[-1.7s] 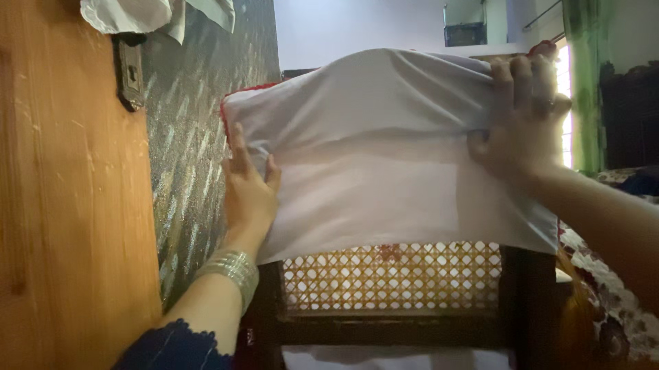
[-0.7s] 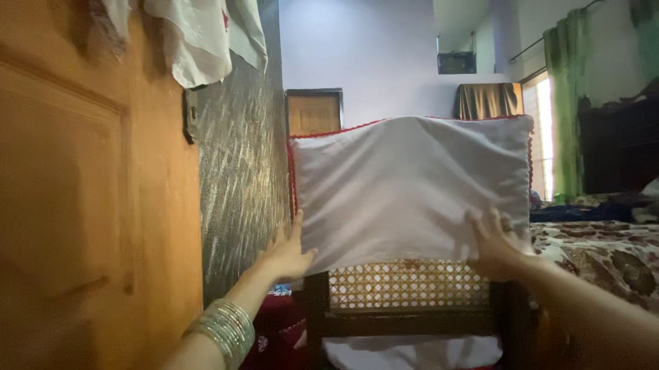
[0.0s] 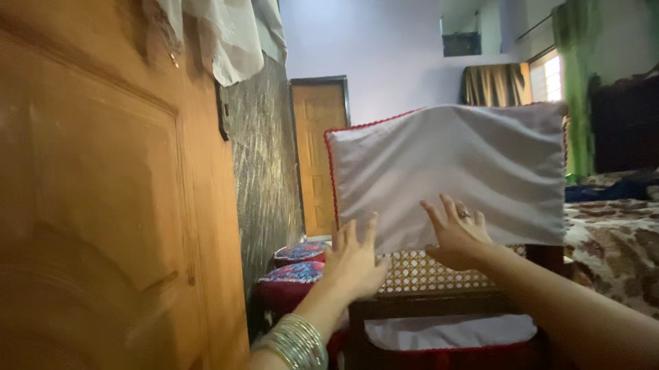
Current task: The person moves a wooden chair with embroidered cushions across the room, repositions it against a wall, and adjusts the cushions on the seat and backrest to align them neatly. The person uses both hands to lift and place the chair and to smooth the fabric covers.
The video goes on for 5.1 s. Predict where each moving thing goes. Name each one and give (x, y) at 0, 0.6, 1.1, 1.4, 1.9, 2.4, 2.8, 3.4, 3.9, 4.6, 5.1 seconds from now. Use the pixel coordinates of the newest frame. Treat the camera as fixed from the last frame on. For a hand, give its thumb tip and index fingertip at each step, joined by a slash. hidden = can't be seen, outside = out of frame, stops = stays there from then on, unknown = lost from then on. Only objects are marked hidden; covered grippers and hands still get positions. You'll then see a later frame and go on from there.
wooden armchair with cane back: (453, 269) (461, 242) (462, 246) (447, 240) (426, 238) (439, 239) (442, 240) (427, 238) (408, 234) (388, 234) (386, 232)
white embroidered backrest cover with red trim: (448, 180) (408, 154) stops
left hand: (389, 259)/(370, 212) (419, 302)/(403, 247) (432, 329)/(401, 262) (415, 314)/(391, 250) (405, 308)/(385, 243) (408, 320)/(390, 245) (378, 324)/(390, 255) (370, 316)/(387, 249) (380, 308)/(390, 253) (340, 309)/(337, 263) (352, 318)/(335, 263)
right hand: (426, 253)/(425, 201) (439, 288)/(438, 245) (431, 307)/(427, 259) (418, 288)/(413, 247) (408, 275)/(404, 238) (416, 278)/(410, 241) (420, 282)/(411, 243) (419, 279)/(406, 239) (414, 283)/(408, 240) (450, 291)/(436, 253) (450, 267)/(432, 241)

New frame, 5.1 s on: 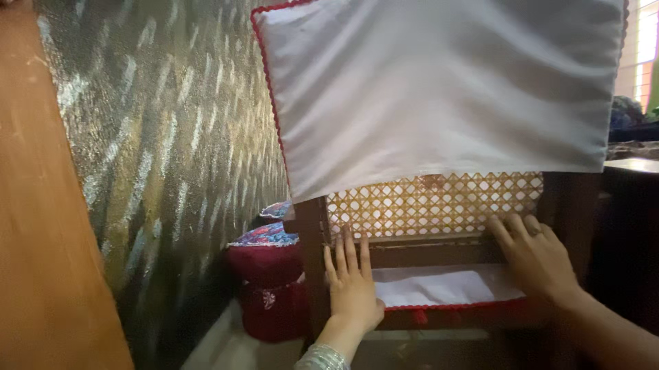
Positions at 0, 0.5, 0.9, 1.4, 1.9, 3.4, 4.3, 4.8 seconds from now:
wooden armchair with cane back: (435, 203) (433, 204) (442, 214) (446, 215) (444, 210) (378, 215) (362, 283) (354, 297)
white embroidered backrest cover with red trim: (441, 84) (441, 84) (441, 84) (441, 84) (441, 84) (378, 213) (373, 301) (379, 326)
left hand: (376, 300)/(358, 234) (382, 305)/(359, 237) (378, 321)/(353, 245) (379, 321)/(356, 244) (381, 282)/(362, 229) (381, 189)/(363, 189) (363, 269)/(360, 270) (363, 287)/(362, 290)
right hand: (512, 247)/(489, 212) (511, 252)/(488, 223) (533, 277)/(502, 238) (525, 270)/(500, 236) (528, 268)/(502, 225) (390, 199)/(404, 194) (375, 284)/(388, 273) (377, 298)/(394, 296)

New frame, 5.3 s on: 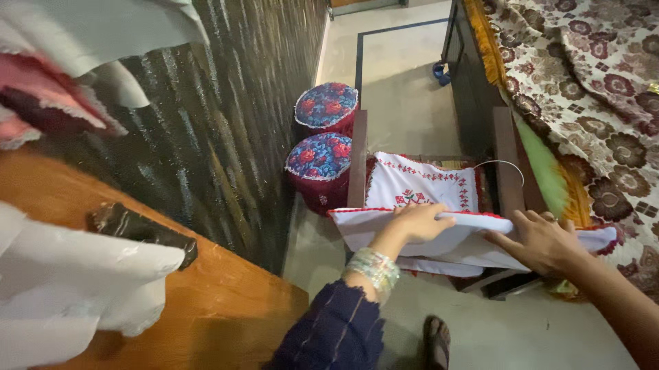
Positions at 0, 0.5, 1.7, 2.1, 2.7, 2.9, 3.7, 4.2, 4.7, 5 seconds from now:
wooden armchair with cane back: (438, 221) (434, 251) (435, 251) (428, 248) (423, 240) (421, 241) (422, 242) (424, 238) (427, 244) (422, 251)
white embroidered backrest cover with red trim: (463, 236) (421, 268) stops
left hand: (453, 223)/(446, 211) (415, 196)/(415, 198) (338, 220)/(316, 223) (339, 211)/(322, 219) (341, 207)/(324, 215) (340, 208)/(329, 218) (341, 206)/(323, 215) (340, 200)/(327, 210) (341, 209)/(331, 221) (334, 207)/(323, 223)
right hand: (486, 238)/(515, 227) (473, 242)/(464, 230) (491, 237)/(542, 229) (508, 249)/(543, 229) (511, 239)/(542, 232) (509, 240)/(541, 234) (511, 242)/(539, 235) (507, 241)/(539, 236) (512, 233)/(547, 229) (509, 222)/(537, 233)

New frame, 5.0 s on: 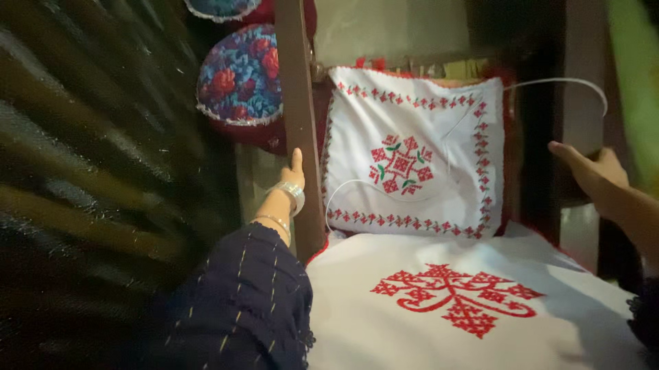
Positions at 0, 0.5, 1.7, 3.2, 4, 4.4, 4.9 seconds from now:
wooden armchair with cane back: (422, 200) (426, 216) (429, 191) (419, 174) (419, 171) (422, 149) (422, 158)
left hand: (296, 147)/(288, 167) (299, 165)/(289, 188) (300, 130)/(285, 158) (291, 127)/(282, 151) (293, 129)/(288, 141) (286, 102)/(281, 130) (288, 103)/(281, 126)
right hand: (556, 147)/(594, 158) (577, 156)/(562, 181) (589, 134)/(578, 156) (570, 129)/(549, 153) (573, 115)/(567, 135) (569, 103)/(567, 114) (583, 112)/(562, 131)

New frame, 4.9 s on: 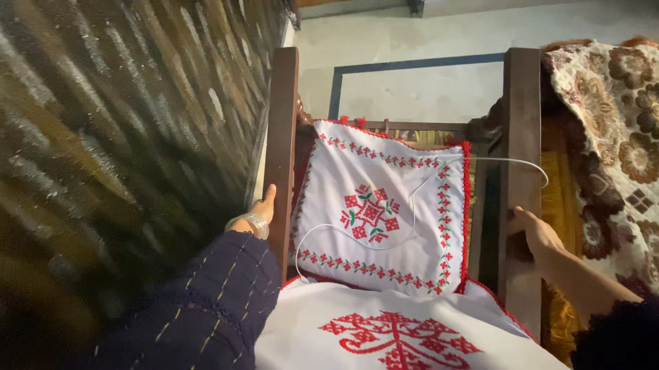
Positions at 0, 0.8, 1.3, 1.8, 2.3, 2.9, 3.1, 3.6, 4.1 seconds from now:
wooden armchair with cane back: (389, 242) (395, 244) (392, 245) (395, 239) (381, 231) (384, 232) (390, 242) (405, 253) (392, 238)
white embroidered backrest cover with red trim: (399, 334) (399, 334) (399, 334) (399, 334) (399, 334) (355, 231) (362, 224) (380, 221) (374, 205)
left hand: (272, 185)/(266, 205) (277, 190)/(274, 210) (276, 196)/(268, 214) (277, 196)/(271, 214) (339, 140)/(319, 124) (455, 238)/(421, 194) (468, 248)/(431, 225) (455, 273)/(421, 220) (356, 231)/(323, 193)
right hand: (521, 209)/(510, 225) (556, 214)/(536, 220) (536, 216)/(524, 225) (537, 210)/(516, 223) (491, 162)/(485, 168) (494, 251)/(478, 208) (468, 320)/(483, 244) (495, 296)/(524, 247) (533, 272)/(529, 237)

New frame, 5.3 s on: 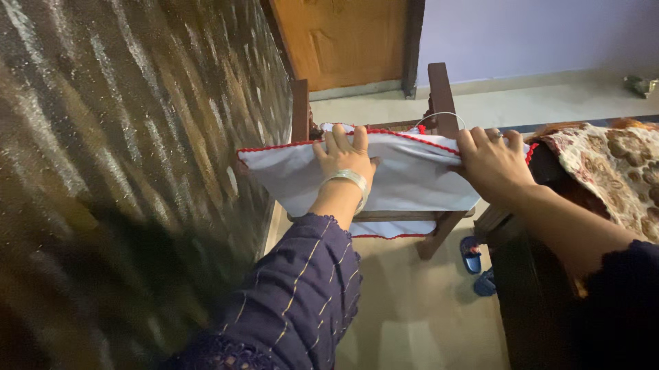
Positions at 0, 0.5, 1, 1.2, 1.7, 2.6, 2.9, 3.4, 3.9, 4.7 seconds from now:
wooden armchair with cane back: (376, 180) (375, 159) (377, 139) (380, 135) (399, 128) (399, 126) (397, 130) (395, 119) (398, 115) (415, 85)
white embroidered backrest cover with red trim: (386, 172) (390, 150) (394, 134) (399, 127) (429, 127) (448, 127) (445, 132) (450, 117) (456, 105) outside
left hand: (378, 161)/(358, 126) (384, 137)/(365, 105) (390, 117)/(372, 89) (395, 110)/(379, 82) (437, 113)/(422, 77) (397, 141)/(397, 118) (395, 145)/(395, 123) (406, 134)/(406, 111) (403, 121)/(400, 100) outside
right hand: (453, 168)/(465, 140) (452, 140)/(469, 113) (453, 121)/(472, 93) (459, 111)/(477, 83) (492, 103)/(514, 71) (430, 89)/(503, 96) (434, 100)/(503, 100) (450, 88)/(520, 83) (448, 72)/(518, 72) outside

